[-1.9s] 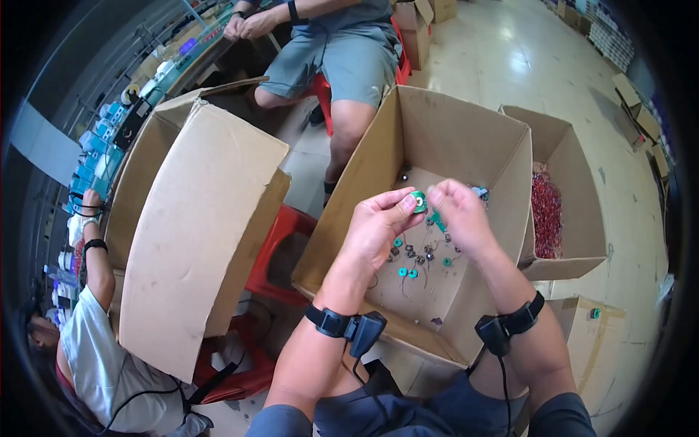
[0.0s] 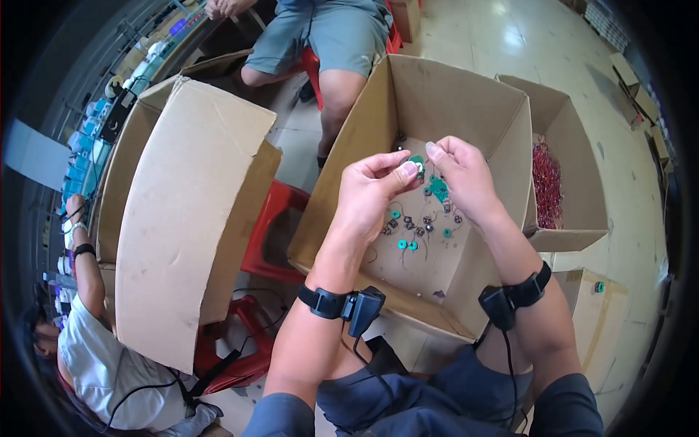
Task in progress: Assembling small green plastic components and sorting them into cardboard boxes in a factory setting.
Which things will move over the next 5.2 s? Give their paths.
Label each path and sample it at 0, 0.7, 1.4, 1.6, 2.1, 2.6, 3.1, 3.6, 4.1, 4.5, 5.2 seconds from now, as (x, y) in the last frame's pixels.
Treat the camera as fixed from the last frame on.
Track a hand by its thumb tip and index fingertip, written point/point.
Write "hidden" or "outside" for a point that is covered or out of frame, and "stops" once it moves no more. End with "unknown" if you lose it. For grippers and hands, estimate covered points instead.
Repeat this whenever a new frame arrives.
small green round component: (415, 167) (410, 164) (404, 158) (407, 161) (404, 170) (405, 169) (366, 149) (400, 170) (580, 179) (609, 293) (606, 289)
left hand: (408, 162)/(408, 154) (403, 163)/(401, 153) (404, 163)/(400, 149) (401, 163)/(397, 149) (400, 168)/(396, 153) (398, 167)/(394, 151) (365, 153)/(358, 141) (389, 166)/(389, 160) (396, 155)/(407, 162) (389, 159)/(397, 163) (377, 145)/(382, 177)
right hand: (428, 148)/(431, 162) (421, 152)/(427, 165) (419, 153)/(422, 168) (420, 150)/(423, 163) (421, 148)/(424, 165) (418, 150)/(420, 170) (416, 160)/(415, 181) (467, 141)/(474, 120) (566, 182)/(572, 170) (607, 275)/(604, 287) (421, 212)/(425, 212)

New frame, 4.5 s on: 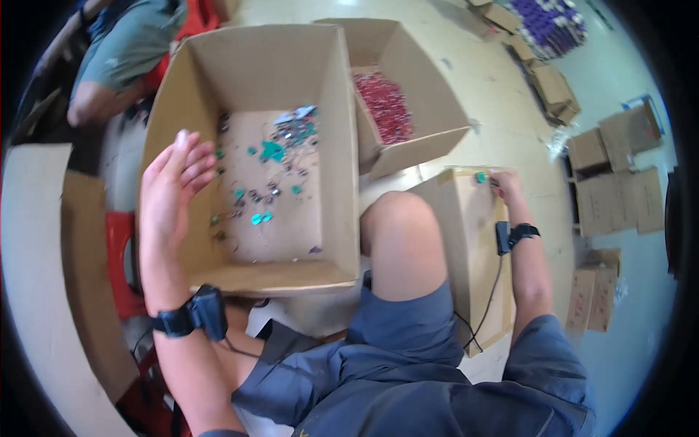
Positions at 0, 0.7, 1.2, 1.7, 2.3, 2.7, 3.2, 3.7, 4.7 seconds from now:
small green round component: (218, 235) (218, 235) (218, 235) (217, 232) (180, 163) (198, 149) (203, 141) (211, 142) (205, 142)
left hand: (177, 141)/(194, 142) (161, 132)/(179, 163) (134, 165)/(154, 199) (132, 176)/(155, 202) (200, 149)/(214, 160) (203, 141)/(215, 132) (210, 147)/(214, 132) stops
right hand: (484, 167)/(486, 178) (249, 180)/(255, 178) (250, 248)/(234, 243) (235, 244)/(233, 241) (227, 192)/(213, 179) (233, 151)/(227, 141) (228, 134)/(225, 130) (233, 132)/(232, 126) (224, 132)/(226, 119)

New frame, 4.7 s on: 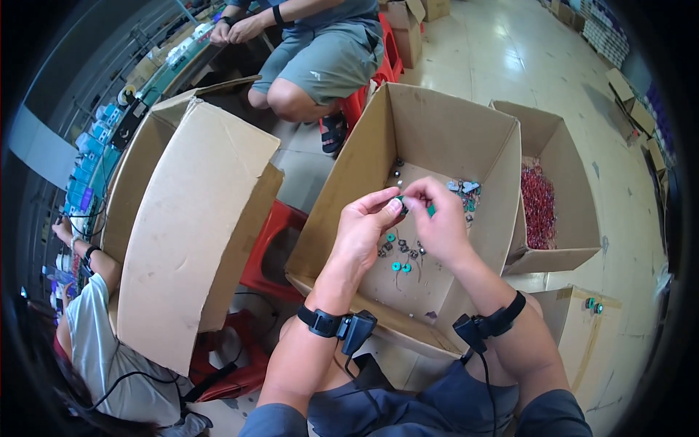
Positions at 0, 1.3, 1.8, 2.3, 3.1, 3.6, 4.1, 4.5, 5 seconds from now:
small green round component: (401, 204) (408, 207) (403, 205) (394, 208) (409, 219) (412, 218) (410, 214) (394, 209) (401, 214)
right hand: (411, 195)/(416, 184) (422, 182)/(426, 204) (420, 186)/(427, 211) (413, 197)/(418, 211) (416, 192)/(418, 203) (415, 195)/(418, 207) (418, 196)/(422, 208) (412, 198)/(416, 207) (414, 195)/(417, 204)

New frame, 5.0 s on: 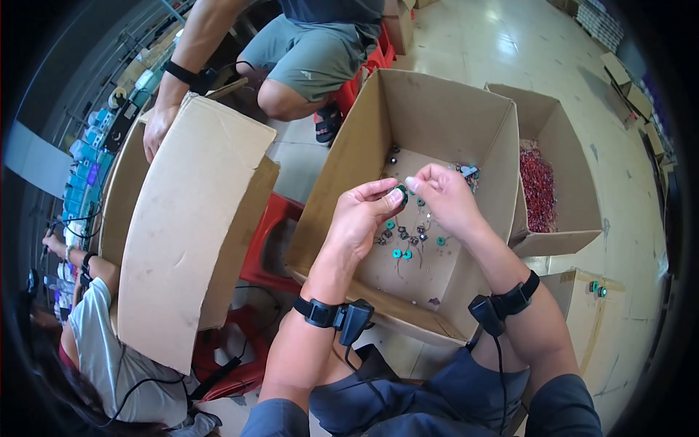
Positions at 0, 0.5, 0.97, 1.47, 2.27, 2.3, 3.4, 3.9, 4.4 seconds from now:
short thin red wire: hidden hidden hidden hidden hidden hidden (421, 191) (432, 208) (490, 155)
left hand: (396, 191)/(396, 181) (396, 192)/(396, 184) (398, 192)/(399, 184) (395, 188)/(396, 179) (395, 191)/(394, 180) (396, 191)/(396, 180) (390, 186)/(389, 177) (392, 190)/(392, 179) (375, 185)/(374, 176)
right hand: (412, 179)/(415, 188) (412, 179)/(414, 191) (412, 178)/(414, 191) (416, 177)/(418, 190) (412, 179)/(418, 191) (414, 176)/(420, 187) (405, 191)/(411, 197) (413, 176)/(418, 187) (497, 135)/(505, 139)

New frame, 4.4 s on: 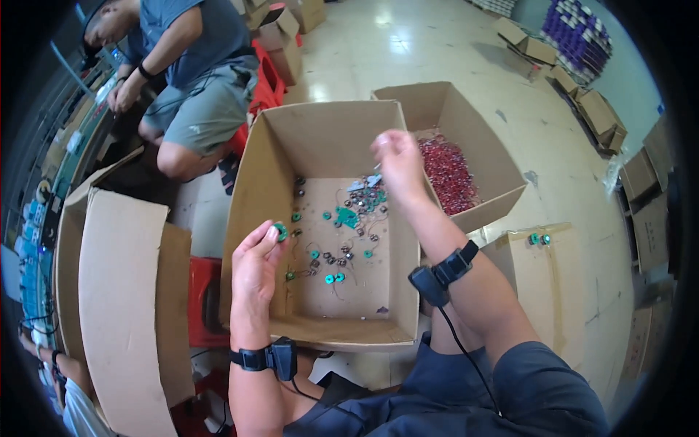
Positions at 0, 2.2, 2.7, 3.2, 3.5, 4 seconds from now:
small green round component: (280, 232) hidden (553, 245) stops
small green round component: (330, 279) (330, 279) (317, 265) (300, 246) (287, 232) (300, 238)
left hand: (273, 230)/(273, 222) (292, 222)/(295, 227) (280, 240)/(285, 244) (276, 241)/(280, 244) (265, 230)/(269, 236) (295, 228)/(307, 224)
right hand: (380, 145)/(389, 145) (335, 252)/(333, 250) (347, 301)/(337, 293) (319, 271)/(320, 271) (292, 235)/(293, 228) (304, 221)/(315, 223)

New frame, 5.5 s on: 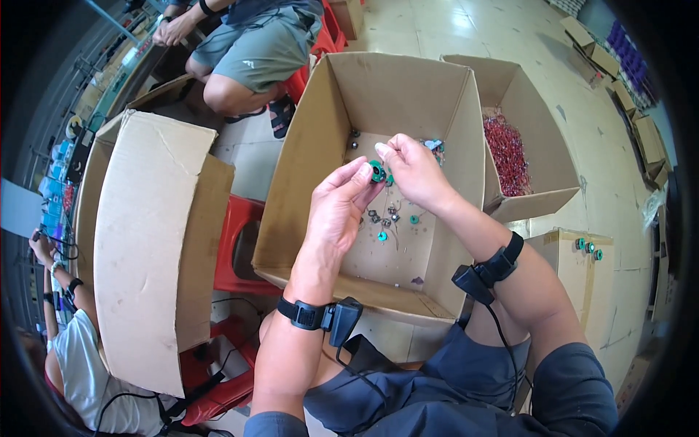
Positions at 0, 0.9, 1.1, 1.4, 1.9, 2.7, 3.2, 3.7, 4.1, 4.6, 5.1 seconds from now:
small green round component: (376, 172) (371, 181) (366, 172) (364, 173) (373, 172) (361, 172) (363, 173) (365, 177) stops
right hand: (380, 148)/(388, 160) (372, 157)/(381, 166) (374, 155)/(384, 166) (375, 155)/(384, 166) (377, 148)/(385, 160) (372, 155)/(380, 171) (371, 162)/(376, 176) (369, 159)/(376, 174) (373, 156)/(383, 170) stops

